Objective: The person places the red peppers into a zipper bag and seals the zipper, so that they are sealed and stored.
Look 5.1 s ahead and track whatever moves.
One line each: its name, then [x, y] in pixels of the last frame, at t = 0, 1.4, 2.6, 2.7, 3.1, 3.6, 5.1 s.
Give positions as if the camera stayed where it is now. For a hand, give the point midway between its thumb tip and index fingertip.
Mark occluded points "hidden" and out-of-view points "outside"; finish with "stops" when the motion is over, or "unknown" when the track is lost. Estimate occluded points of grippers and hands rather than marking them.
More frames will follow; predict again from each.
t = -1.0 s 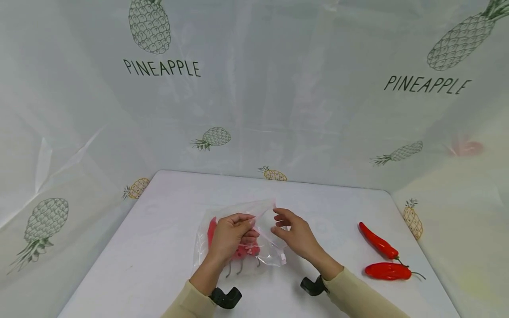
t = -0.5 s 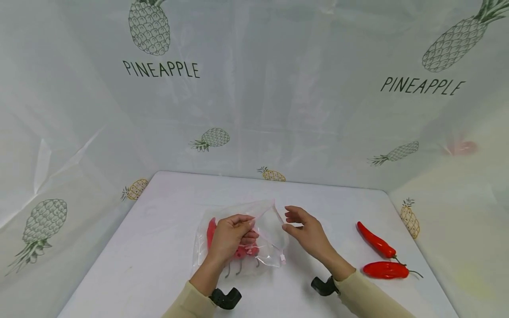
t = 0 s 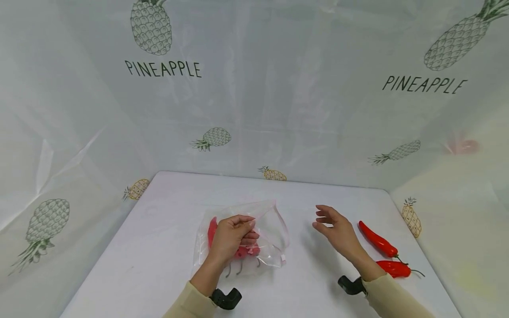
red chili pepper: [378, 241] [378, 241] [371, 237] [369, 236] [358, 232] [349, 226] [341, 208]
right hand: [318, 217] [387, 225] [381, 236] [379, 235] [367, 233] [357, 230] [349, 207]

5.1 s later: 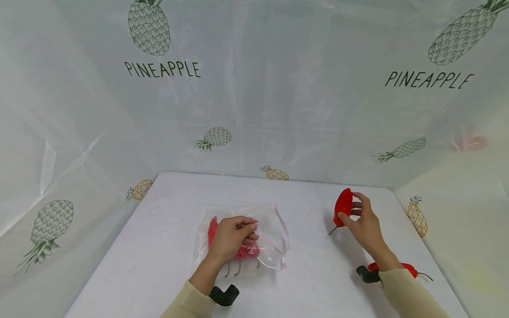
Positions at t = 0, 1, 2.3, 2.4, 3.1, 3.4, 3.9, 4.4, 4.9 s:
red chili pepper: [343, 208] [303, 222] [278, 227] [276, 228] [264, 234] [259, 239] stops
left hand: [258, 228] [257, 225] [274, 237] [274, 235] [260, 220] stops
right hand: [351, 206] [306, 218] [278, 223] [276, 222] [271, 223] [271, 223] [273, 224] [284, 222] [306, 226]

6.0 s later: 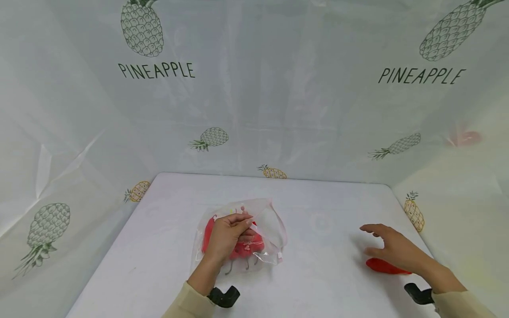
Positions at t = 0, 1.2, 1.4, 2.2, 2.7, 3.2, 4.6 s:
red chili pepper: [387, 266] [371, 251] [361, 244] [334, 217] [324, 212] [314, 212] [276, 230]
right hand: [367, 245] [379, 254] [369, 248] [341, 221] [331, 210] [321, 211] [276, 227]

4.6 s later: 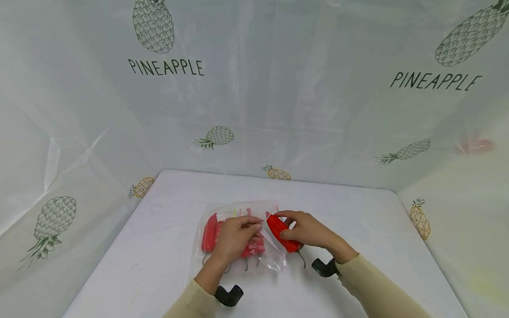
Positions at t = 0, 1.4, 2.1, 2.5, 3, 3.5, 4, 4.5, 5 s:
clear zipper bag with pink seal: [239, 238] [241, 237] [242, 241] [242, 244] [242, 244] [249, 224] [265, 216] stops
red chili pepper: [283, 233] [267, 230] [267, 230] [267, 230] [267, 230] [272, 225] [273, 226] [274, 233] [274, 234]
left hand: [263, 226] [261, 222] [271, 232] [272, 236] [290, 306] [270, 273] [235, 246] [229, 238] [226, 251]
right hand: [281, 229] [285, 214] [278, 208] [281, 207] [283, 206] [295, 204] [312, 236] [305, 256] [305, 257]

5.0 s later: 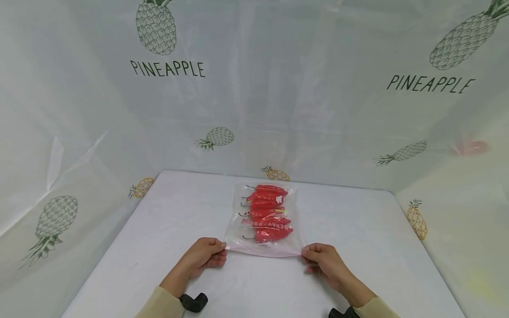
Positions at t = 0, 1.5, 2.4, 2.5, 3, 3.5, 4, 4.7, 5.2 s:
right hand: [304, 257] [301, 245] [237, 248] [236, 247] [235, 248] [239, 246] [243, 246] stops

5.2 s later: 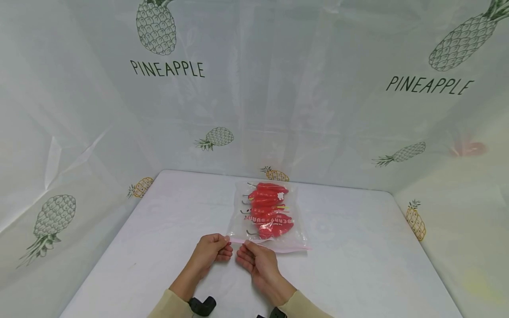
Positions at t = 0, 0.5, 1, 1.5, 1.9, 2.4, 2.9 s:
right hand: [245, 245] [249, 246] [254, 246] [262, 248] [269, 249] [278, 249] [286, 250]

